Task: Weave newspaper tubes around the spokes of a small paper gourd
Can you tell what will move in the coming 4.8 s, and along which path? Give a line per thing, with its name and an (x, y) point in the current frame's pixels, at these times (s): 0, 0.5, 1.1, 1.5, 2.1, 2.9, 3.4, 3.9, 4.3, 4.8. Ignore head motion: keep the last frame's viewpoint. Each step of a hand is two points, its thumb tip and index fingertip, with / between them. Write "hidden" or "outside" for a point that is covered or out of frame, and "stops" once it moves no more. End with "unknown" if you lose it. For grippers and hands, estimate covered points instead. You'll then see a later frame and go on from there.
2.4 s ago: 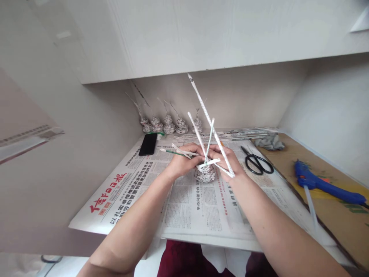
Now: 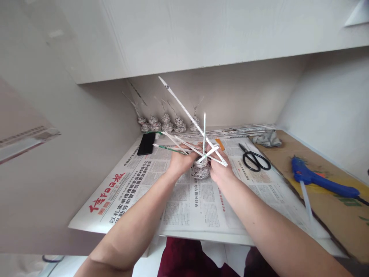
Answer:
left hand: (200, 151)/(203, 149) (193, 149)/(195, 148) (193, 149)/(194, 150) (194, 149)/(196, 149) (192, 149)/(195, 146) (193, 150)/(195, 149) (192, 163)/(198, 152) (195, 155)/(196, 151) (195, 152)/(194, 151) (194, 150)/(194, 149)
right hand: (206, 144)/(207, 149) (200, 149)/(201, 146) (199, 148)/(200, 146) (200, 149)/(200, 150) (201, 148)/(202, 148) (197, 151)/(196, 150) (199, 152)/(199, 153) (197, 152)/(198, 153) (197, 152)/(198, 152) (200, 150)/(203, 150)

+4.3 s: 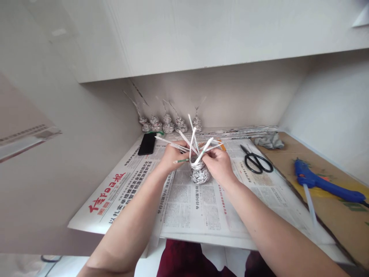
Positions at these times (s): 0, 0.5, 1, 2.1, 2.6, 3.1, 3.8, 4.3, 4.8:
woven paper gourd with spokes: (199, 172) (199, 167) (200, 167) (199, 167) stops
right hand: (199, 153)/(199, 152) (201, 151)/(204, 151) (201, 150)/(205, 148) (200, 151)/(203, 151) (205, 147)/(209, 145) (210, 143)/(218, 146) (201, 151)/(198, 150) (203, 155)/(201, 153) (202, 150)/(203, 153)

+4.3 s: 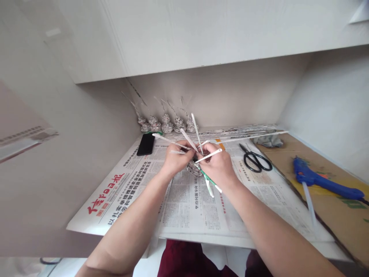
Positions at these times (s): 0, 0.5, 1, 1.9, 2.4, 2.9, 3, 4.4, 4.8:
right hand: (201, 154)/(200, 153) (200, 150)/(201, 152) (201, 147)/(204, 150) (204, 143)/(205, 153) (200, 149)/(201, 150) (200, 149)/(201, 151) (199, 150)/(200, 150) stops

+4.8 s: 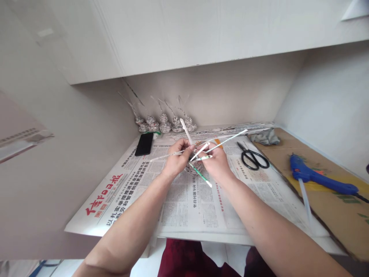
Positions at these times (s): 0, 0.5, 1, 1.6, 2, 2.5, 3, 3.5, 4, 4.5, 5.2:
right hand: (195, 150)/(197, 150) (197, 148)/(199, 150) (199, 146)/(202, 148) (194, 148)/(199, 151) (193, 149)/(199, 152) (195, 148)/(200, 151) (198, 143)/(201, 150) (196, 153)/(198, 149) stops

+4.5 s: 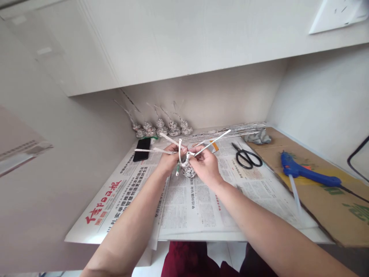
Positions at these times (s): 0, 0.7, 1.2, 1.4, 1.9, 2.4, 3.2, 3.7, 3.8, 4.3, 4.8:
woven paper gourd with spokes: (189, 168) (190, 171) (189, 174) (188, 175) (188, 176) (189, 177) (188, 173) (190, 179) (191, 181) (194, 186) (195, 191)
blue hot glue gun: (302, 172) (302, 172) (302, 172) (302, 172) (302, 172) (302, 172) (302, 172) (300, 167) (299, 170) (270, 183) (240, 194)
left hand: (189, 150)/(186, 150) (189, 150)/(186, 150) (187, 150)/(184, 150) (188, 151)/(185, 150) (187, 150)/(184, 150) (187, 152)/(184, 151) (187, 151)/(183, 151) (192, 156)/(188, 157) (192, 157)/(189, 157) (197, 162)/(194, 160) (200, 165)/(198, 163)
right hand: (188, 154)/(190, 153) (190, 154)/(191, 150) (189, 156)/(189, 152) (190, 159)/(186, 151) (189, 156)/(188, 154) (188, 157)/(187, 156) (223, 163)/(219, 163) (319, 182)/(312, 163) (309, 180)/(307, 162) (266, 195)/(257, 191) (237, 210)/(239, 219)

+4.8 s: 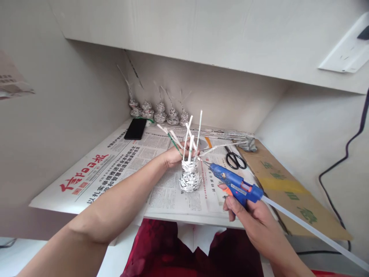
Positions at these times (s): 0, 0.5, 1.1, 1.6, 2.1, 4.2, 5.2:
woven paper gourd with spokes: (190, 178) (190, 178) (191, 178) (191, 178) (191, 178) (164, 161) (169, 161)
blue hot glue gun: (235, 185) (231, 183) (231, 186) (230, 189) (229, 188) (270, 174) (270, 174)
left hand: (200, 155)/(197, 154) (200, 157)/(198, 155) (203, 158)/(199, 156) (203, 159)/(199, 156) (203, 158)/(199, 155) (171, 137)/(170, 138) (177, 138)/(176, 139)
right hand: (229, 198)/(227, 206) (225, 198)/(223, 201) (225, 200)/(223, 196) (227, 198)/(225, 195) (227, 195)/(228, 198) (190, 138)/(187, 137) (189, 120)/(186, 120)

